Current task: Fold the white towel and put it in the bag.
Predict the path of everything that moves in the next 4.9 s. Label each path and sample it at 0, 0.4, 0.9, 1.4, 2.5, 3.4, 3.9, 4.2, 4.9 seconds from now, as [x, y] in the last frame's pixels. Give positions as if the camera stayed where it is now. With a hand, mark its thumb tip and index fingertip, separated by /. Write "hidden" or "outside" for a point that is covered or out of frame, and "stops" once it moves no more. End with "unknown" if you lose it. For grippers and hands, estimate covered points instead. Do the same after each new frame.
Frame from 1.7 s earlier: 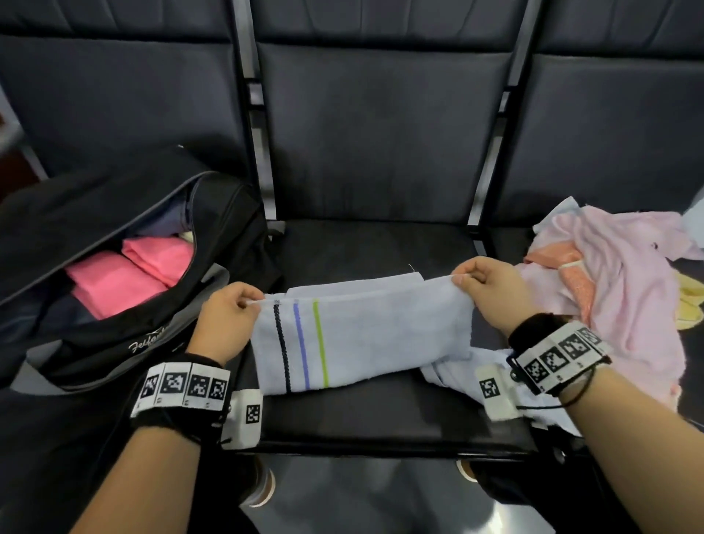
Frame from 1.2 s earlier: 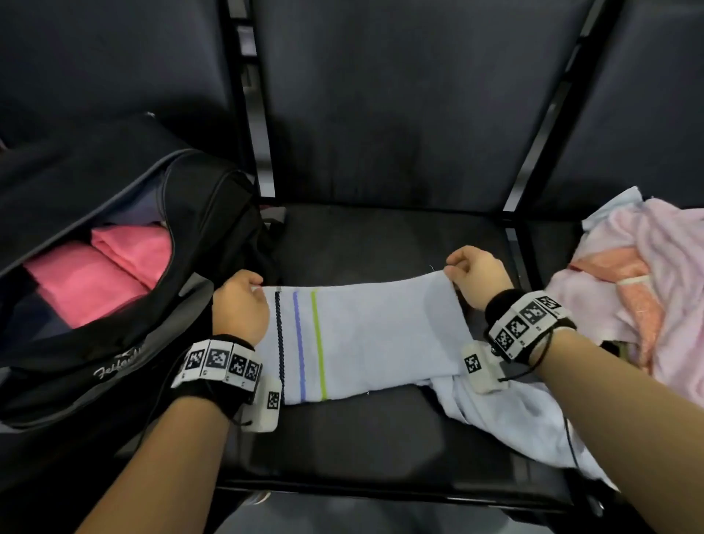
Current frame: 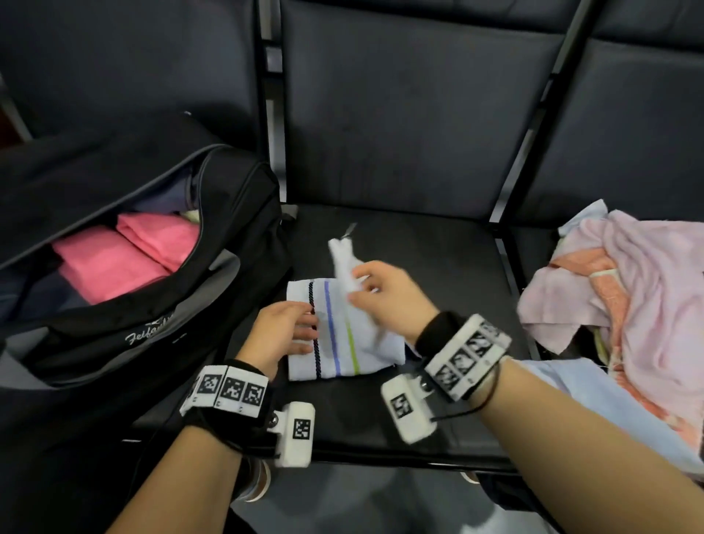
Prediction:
white towel with colored stripes: [345, 325] [338, 320] [333, 324] [337, 319] [345, 344] [358, 338] [336, 306] [224, 287] [32, 237]
left hand: [304, 307]/[313, 314] [314, 339]/[312, 298] [282, 338]/[296, 318] [325, 359]/[329, 342] [311, 325]/[307, 326] [332, 325]/[320, 337] [330, 297]/[322, 292] [228, 288]/[203, 257] outside
right hand: [350, 298]/[351, 281] [365, 334]/[354, 316] [378, 376]/[354, 359] [373, 345]/[358, 343] [379, 327]/[376, 318] [369, 317]/[389, 325] [357, 333]/[372, 319] [239, 290]/[253, 278] [44, 244]/[46, 231]

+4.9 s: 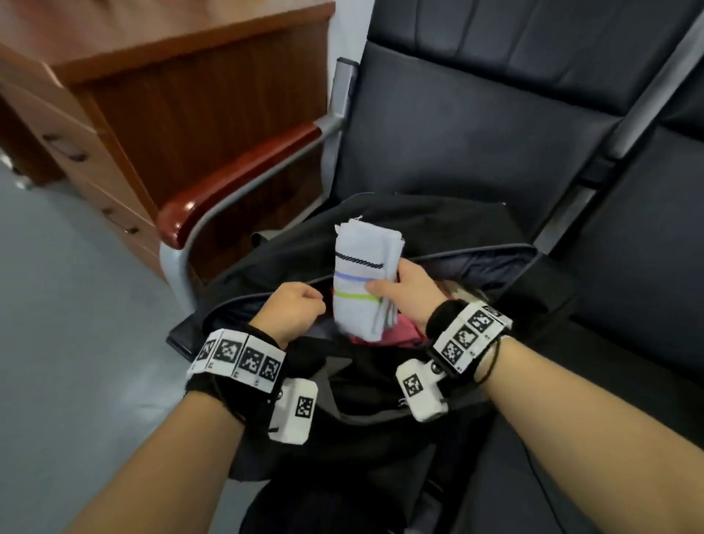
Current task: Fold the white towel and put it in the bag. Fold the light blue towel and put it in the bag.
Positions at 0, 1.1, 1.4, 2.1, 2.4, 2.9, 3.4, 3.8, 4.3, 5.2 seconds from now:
white towel with colored stripes: [364, 279] [329, 315] [331, 314] [340, 313] stops
left hand: [318, 309]/[325, 307] [310, 319]/[307, 320] [313, 326]/[315, 322] [693, 521]/[702, 506] outside outside [676, 519]/outside outside outside outside
right hand: [369, 287]/[368, 274] [344, 347]/[329, 303] [353, 341]/[336, 302] outside outside outside outside outside outside outside

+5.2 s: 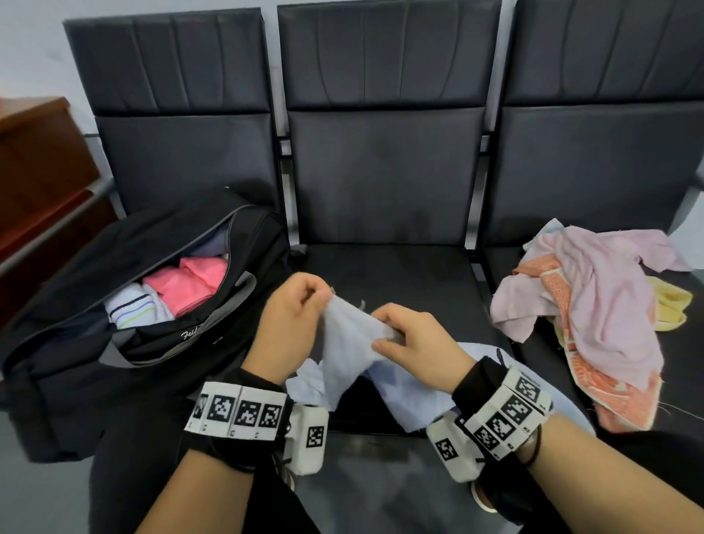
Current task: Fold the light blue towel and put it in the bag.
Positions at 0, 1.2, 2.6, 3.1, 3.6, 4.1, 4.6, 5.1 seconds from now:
light blue towel: [374, 358] [405, 370] [354, 304] [381, 324] [385, 350] [380, 356] [334, 325] [331, 319]
left hand: [324, 294]/[330, 297] [400, 323]/[401, 323] [226, 219]/[229, 224] [357, 278]/[371, 271] [378, 294]/[386, 288] [364, 297]/[377, 289] [286, 245]/[300, 234] [242, 232]/[255, 220]
right hand: [377, 342]/[370, 328] [398, 330]/[387, 325] [484, 293]/[478, 295] [412, 296]/[400, 298] [382, 296]/[389, 299] [383, 317]/[382, 316] [414, 371]/[421, 369] [438, 326]/[432, 326]

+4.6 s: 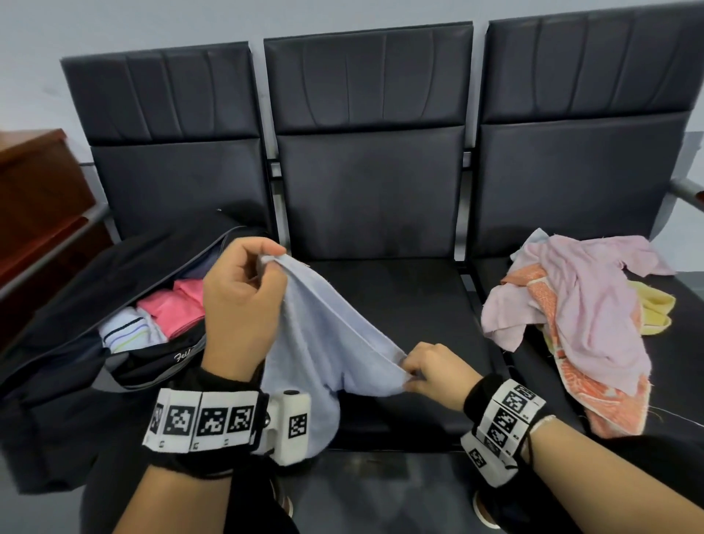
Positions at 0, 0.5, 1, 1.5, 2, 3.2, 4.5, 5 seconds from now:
light blue towel: [319, 341] [316, 335] [343, 296] [360, 319] [363, 245] [377, 363] [394, 372] [352, 368]
left hand: [270, 266]/[282, 255] [228, 255]/[240, 243] [178, 227]/[190, 210] [183, 214]/[199, 198] [226, 213]/[238, 202] [286, 331]/[296, 325] [307, 370]/[320, 370] [321, 359]/[329, 360]
right hand: [404, 384]/[412, 382] [425, 338]/[420, 338] [483, 219]/[479, 217] [532, 176]/[526, 182] [489, 181]/[481, 181] [460, 313]/[455, 315] [468, 356]/[464, 356] [338, 360]/[340, 341]

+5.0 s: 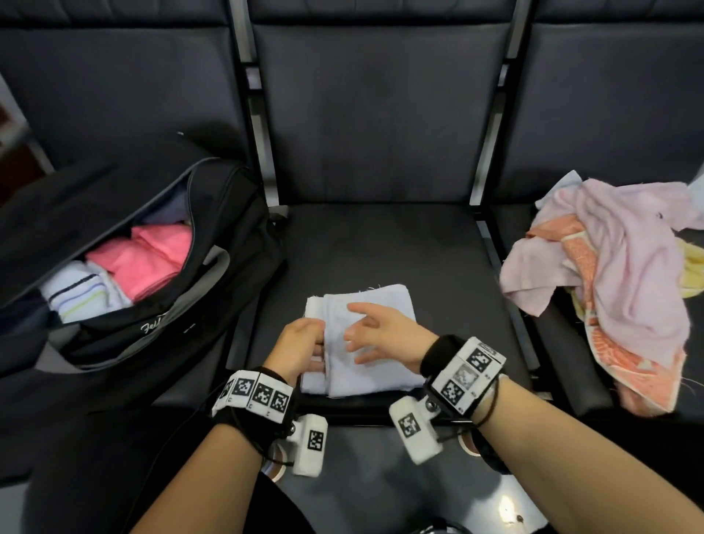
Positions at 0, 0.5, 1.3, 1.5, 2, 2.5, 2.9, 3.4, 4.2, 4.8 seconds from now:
light blue towel: [361, 339] [360, 338] [353, 329] [353, 326] [360, 324] [383, 341] [379, 343] [383, 354] [401, 351] [175, 290]
left hand: [322, 327]/[332, 328] [317, 345]/[331, 316] [354, 372]/[351, 352] [337, 354]/[349, 346] [321, 355]/[331, 348] [338, 333]/[334, 338] [337, 330]/[332, 340] [338, 336]/[329, 338] [415, 342]/[410, 318] [151, 271]/[153, 251]
right hand: [346, 335]/[347, 308] [387, 361]/[373, 336] [399, 359]/[381, 355] [384, 385]/[367, 346] [403, 350]/[392, 341] [421, 326]/[423, 321] [410, 319]/[420, 294] [408, 335]/[420, 337] [393, 315]/[399, 281] [157, 276]/[151, 249]

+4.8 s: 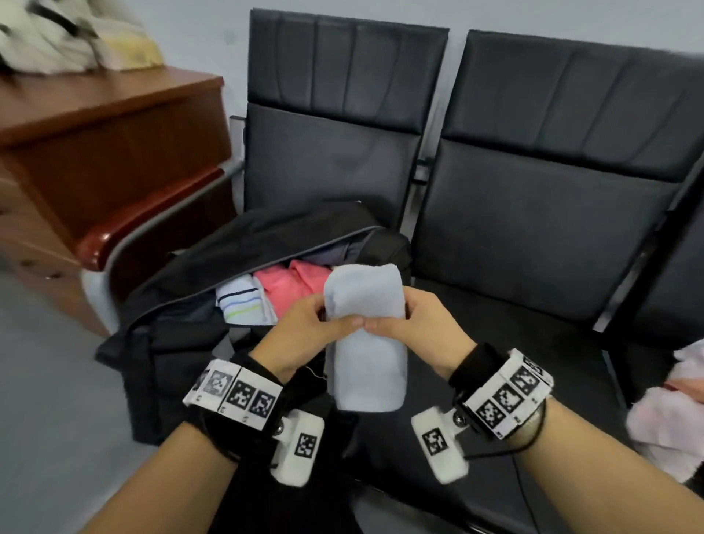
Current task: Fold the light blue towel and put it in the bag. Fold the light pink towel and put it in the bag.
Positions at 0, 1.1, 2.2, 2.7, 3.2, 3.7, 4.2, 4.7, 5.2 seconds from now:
light blue towel: [366, 336] [231, 294] [198, 331] [211, 312] stops
light pink towel: [689, 369] [689, 369] [689, 369] [689, 369] [689, 369] [689, 369] outside outside outside
black duffel bag: [236, 319] [293, 327] [289, 316] [286, 322] [304, 291] stops
left hand: [361, 317]/[360, 300] [144, 292]/[133, 296] [92, 239]/[87, 244] [112, 242]/[101, 245] [345, 274]/[347, 255] [654, 375]/[658, 367] outside outside [600, 403]/[638, 417]
right hand: [366, 323]/[364, 300] [226, 287]/[220, 279] [204, 350]/[186, 323] [223, 291]/[213, 273] [431, 298]/[419, 272] outside outside outside [659, 483]/[662, 433]

